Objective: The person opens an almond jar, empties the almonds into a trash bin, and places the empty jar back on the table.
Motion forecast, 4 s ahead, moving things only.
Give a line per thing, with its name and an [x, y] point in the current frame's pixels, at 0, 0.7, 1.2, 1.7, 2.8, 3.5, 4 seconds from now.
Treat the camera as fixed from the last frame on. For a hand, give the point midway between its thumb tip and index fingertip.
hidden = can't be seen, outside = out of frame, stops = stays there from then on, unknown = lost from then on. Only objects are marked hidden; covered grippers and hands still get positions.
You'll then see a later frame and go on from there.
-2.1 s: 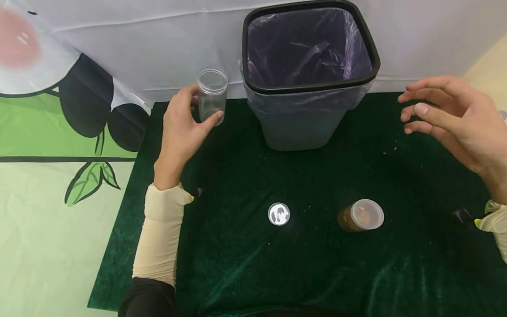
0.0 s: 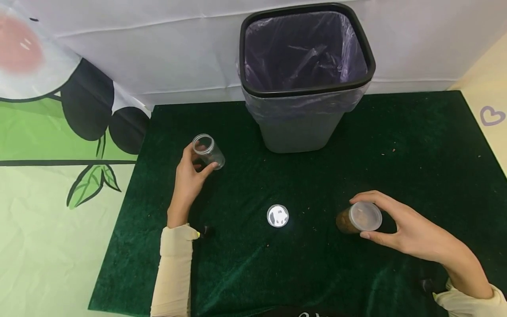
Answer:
clear jar of almonds: [356, 218] [357, 205] [346, 194] [328, 192] [310, 192] [309, 194] [306, 196]
translucent plastic jar lid: [366, 216] [377, 201] [370, 193] [349, 191] [328, 188] [327, 192] [323, 192]
left hand: [201, 151] [194, 145] [244, 162] [290, 189] [302, 191] stops
right hand: [349, 217] [361, 200] [356, 192] [335, 189] [315, 184] [314, 185] [310, 186]

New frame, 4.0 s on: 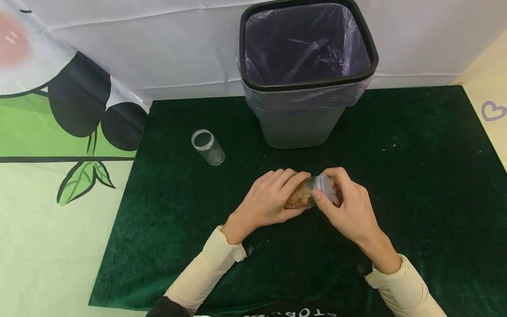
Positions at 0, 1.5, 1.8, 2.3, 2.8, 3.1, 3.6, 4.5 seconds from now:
clear jar of almonds: [307, 193] [305, 192] [302, 190] [303, 189] [300, 190] [299, 190] [299, 192] [293, 188]
left hand: [302, 191] [301, 194] [300, 190] [298, 191] [296, 191] [296, 191] [296, 194] [291, 193]
right hand: [311, 183] [311, 192] [308, 192] [306, 189] [308, 191] [308, 192] [311, 194] [319, 192]

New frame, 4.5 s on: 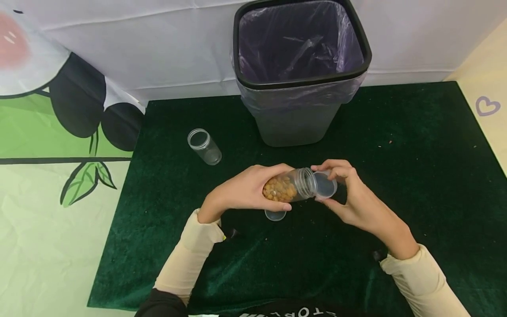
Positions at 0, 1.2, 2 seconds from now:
clear jar of almonds: [289, 186] [262, 120] [260, 66]
translucent plastic jar lid: [324, 184] [319, 194] [319, 193]
left hand: [287, 191] [260, 127] [257, 74]
right hand: [315, 189] [311, 194] [332, 139]

